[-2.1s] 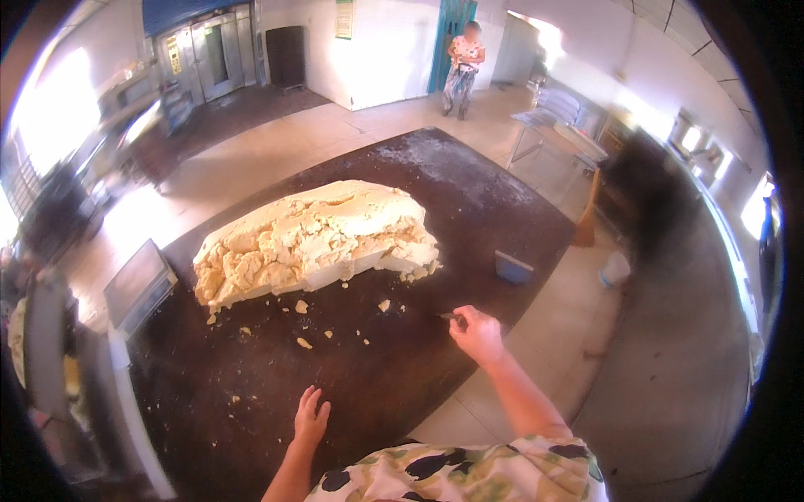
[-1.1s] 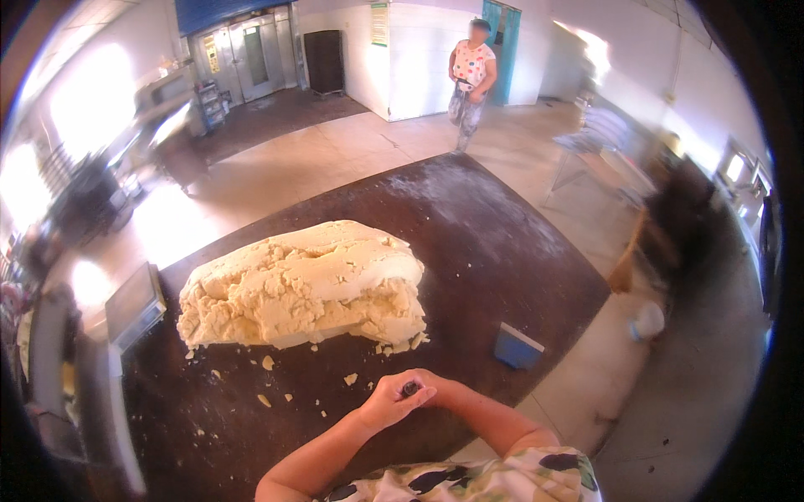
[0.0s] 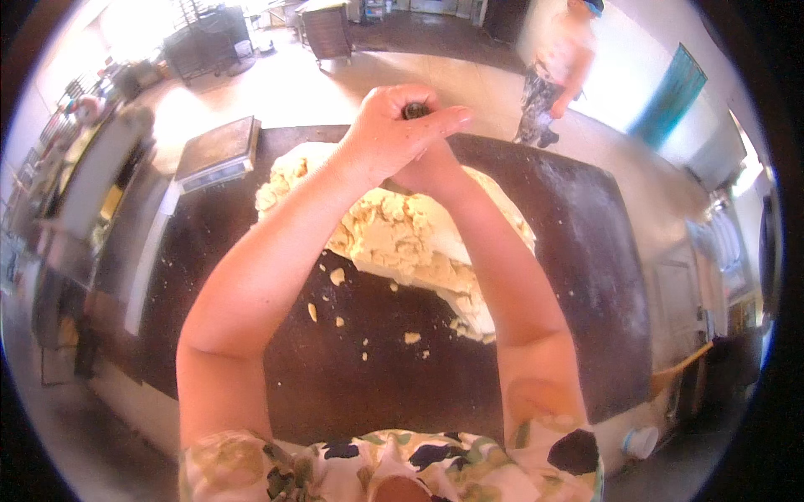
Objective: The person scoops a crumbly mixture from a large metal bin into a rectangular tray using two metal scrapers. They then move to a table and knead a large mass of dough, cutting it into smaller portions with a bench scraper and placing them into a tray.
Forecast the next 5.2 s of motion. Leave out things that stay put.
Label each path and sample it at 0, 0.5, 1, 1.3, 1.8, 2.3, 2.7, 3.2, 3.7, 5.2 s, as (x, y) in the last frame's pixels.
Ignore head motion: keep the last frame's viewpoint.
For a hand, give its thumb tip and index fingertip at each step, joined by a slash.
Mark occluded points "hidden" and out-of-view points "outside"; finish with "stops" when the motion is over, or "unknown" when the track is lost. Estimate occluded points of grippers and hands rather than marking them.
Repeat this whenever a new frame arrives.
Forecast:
long metal knife: (413, 113) (355, 162) (357, 138) (354, 158) (352, 196) (410, 124) (436, 149) (390, 174) (386, 207) (439, 161)
left hand: (469, 118)/(440, 134) (363, 90)/(361, 95) (370, 130)/(368, 137) (362, 147)/(360, 155) (366, 177)/(357, 190) (434, 109)/(428, 117) (453, 142)/(446, 148) (399, 145)/(399, 149) (404, 188)/(398, 198) (459, 161)/(458, 163)
right hand: (376, 157)/(380, 148) (336, 150)/(343, 144) (340, 167)/(341, 151) (339, 184)/(335, 157) (340, 204)/(346, 197) (387, 160)/(388, 151) (398, 172)/(400, 157) (375, 183)/(387, 155) (389, 204)/(388, 176) (431, 190)/(440, 168)

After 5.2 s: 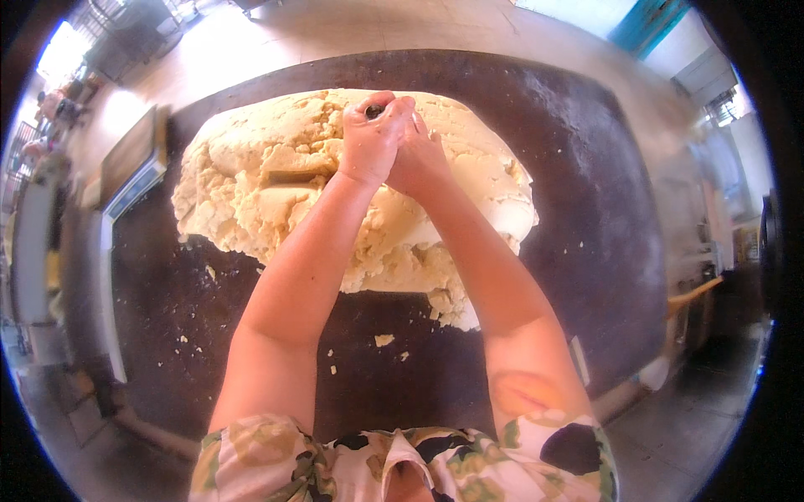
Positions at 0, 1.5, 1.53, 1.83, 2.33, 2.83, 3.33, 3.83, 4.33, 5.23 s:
long metal knife: (373, 112) (476, 123) (475, 121) (473, 326) (534, 171) (516, 283) (99, 330) (127, 144) (153, 131) (57, 192)
left hand: (406, 109)/(405, 114) (515, 137)/(502, 149) (515, 134)/(504, 145) (512, 304)/(495, 318) (582, 184)/(572, 196) (557, 349)/(548, 355) (109, 437)/(124, 390) (108, 152)/(123, 141) (146, 133)/(152, 130) (42, 212)/(52, 204)
right hand: (371, 160)/(381, 119) (455, 179)/(464, 181) (454, 179)/(463, 180) (464, 269)/(474, 270) (512, 207)/(519, 208) (507, 299)/(520, 303) (151, 316)/(134, 285) (139, 174)/(144, 159) (170, 168)/(184, 160) (75, 209)/(76, 197)

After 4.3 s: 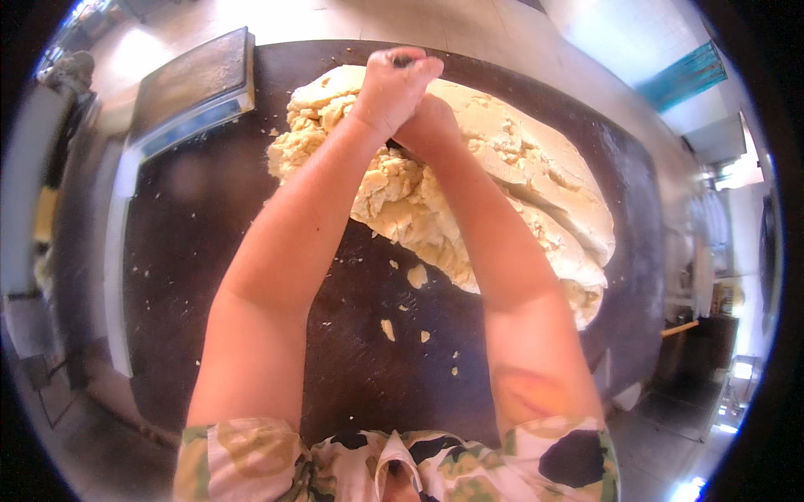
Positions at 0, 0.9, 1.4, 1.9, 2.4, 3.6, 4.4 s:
long metal knife: (401, 61) (277, 37) (280, 57) (262, 261) hidden hidden hidden
left hand: (439, 66)/(430, 65) (494, 55)/(446, 56) (339, 43)/(336, 45) (300, 224)/(278, 249) unknown
right hand: (382, 118)/(398, 116) (308, 100)/(321, 77) (294, 96)/(306, 97) (293, 199)/(295, 188) (432, 495)/(463, 463) (520, 193)/(538, 171) (582, 286)/(580, 269)

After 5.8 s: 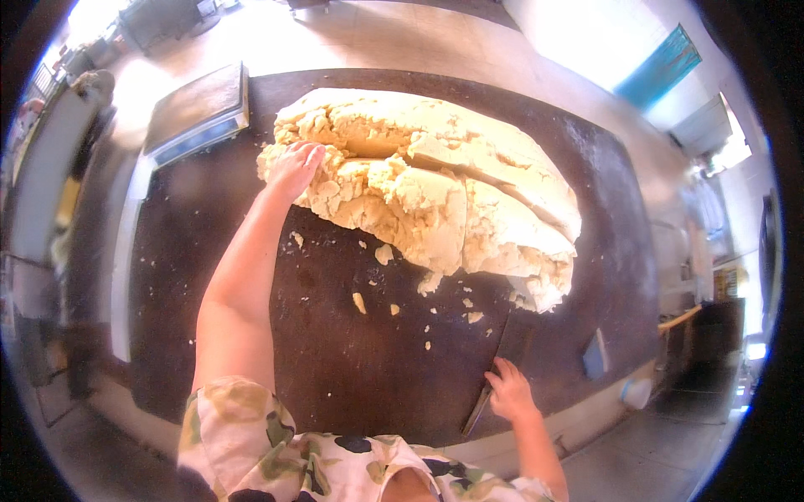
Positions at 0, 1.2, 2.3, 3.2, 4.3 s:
thick block of dough: (383, 207) (354, 203) (330, 284) (351, 281) (351, 281)
left hand: (320, 148)/(317, 147) (301, 191)/(298, 172) (264, 283)/(270, 262) (502, 264)/(508, 248) (534, 214)/(516, 205)
right hand: (497, 384)/(492, 371) (359, 219)/(382, 202) (350, 324)/(364, 290) (542, 383)/(545, 368) (557, 231)/(550, 233)

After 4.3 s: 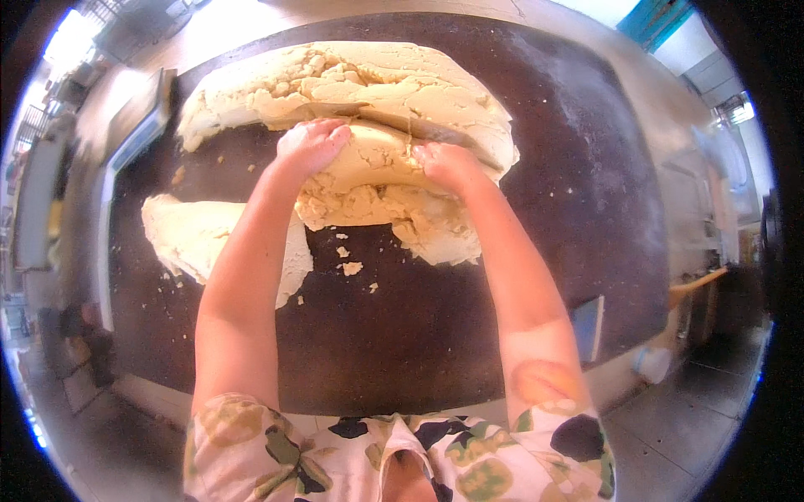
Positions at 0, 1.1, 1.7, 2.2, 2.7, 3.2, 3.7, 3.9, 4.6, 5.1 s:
long metal knife: hidden hidden hidden hidden hidden (371, 211) (240, 253) (233, 252) (245, 227) (151, 281)
tapered slab of dough: (387, 188) (401, 280) (394, 307) stops
crumbly wedge of dough: hidden hidden hidden hidden hidden hidden hidden (87, 247) (146, 234) (112, 304)
left hand: (345, 130)/(336, 125) (315, 270)/(309, 241) (301, 351)/(295, 317) (280, 416)/(257, 376) (194, 407)/(183, 390) (103, 321)/(101, 312) (53, 231)/(62, 211) (91, 215)/(101, 191) (143, 189)/(153, 183) (88, 283)/(90, 287)
right hand: (414, 148)/(424, 155) (423, 259)/(445, 233) (513, 364)/(526, 344) (506, 427)/(518, 414) (478, 483)/(480, 471) (147, 413)/(155, 417) (103, 330)/(116, 336) (112, 315)/(123, 321) (142, 285)/(153, 287) (97, 342)/(104, 337)

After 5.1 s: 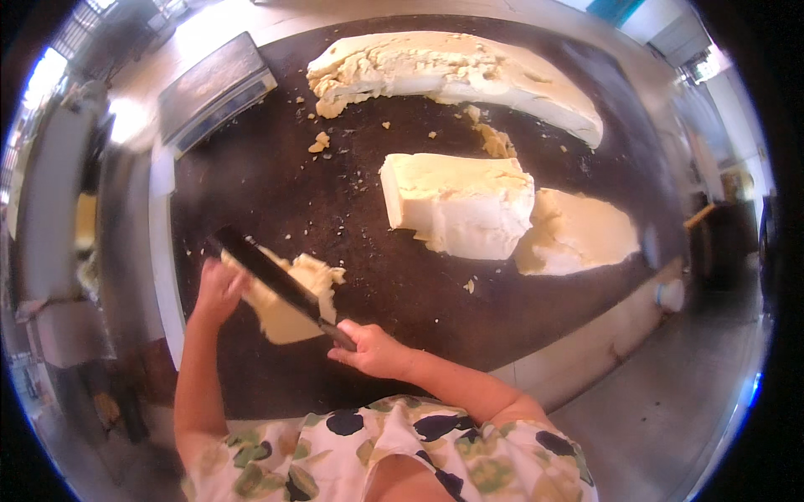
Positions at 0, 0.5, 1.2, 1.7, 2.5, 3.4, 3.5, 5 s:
long metal knife: (276, 279) (496, 238) (499, 207) (481, 203) (436, 201) (569, 261) (574, 260) (635, 305)
crumbly wedge of dough: (291, 301) (327, 299) (327, 299) (327, 299) (327, 299) (327, 299) (327, 299) (358, 355)
rounded chunk of dough: hidden hidden (442, 206) (442, 206) (375, 257) (286, 202) stops
left hand: (244, 277)/(243, 284) (293, 237)/(289, 235) (532, 134)/(507, 137) (506, 135)/(488, 140) (339, 204)/(332, 207) (450, 173)/(454, 160) (489, 177)/(490, 168) (338, 334)/(335, 327)
right hand: (334, 352)/(343, 339) (489, 325)/(478, 338) (497, 265)/(488, 278) (485, 239)/(476, 252) (440, 299)/(449, 302) (544, 333)/(549, 333) (545, 333)/(550, 333) (605, 364)/(600, 368)

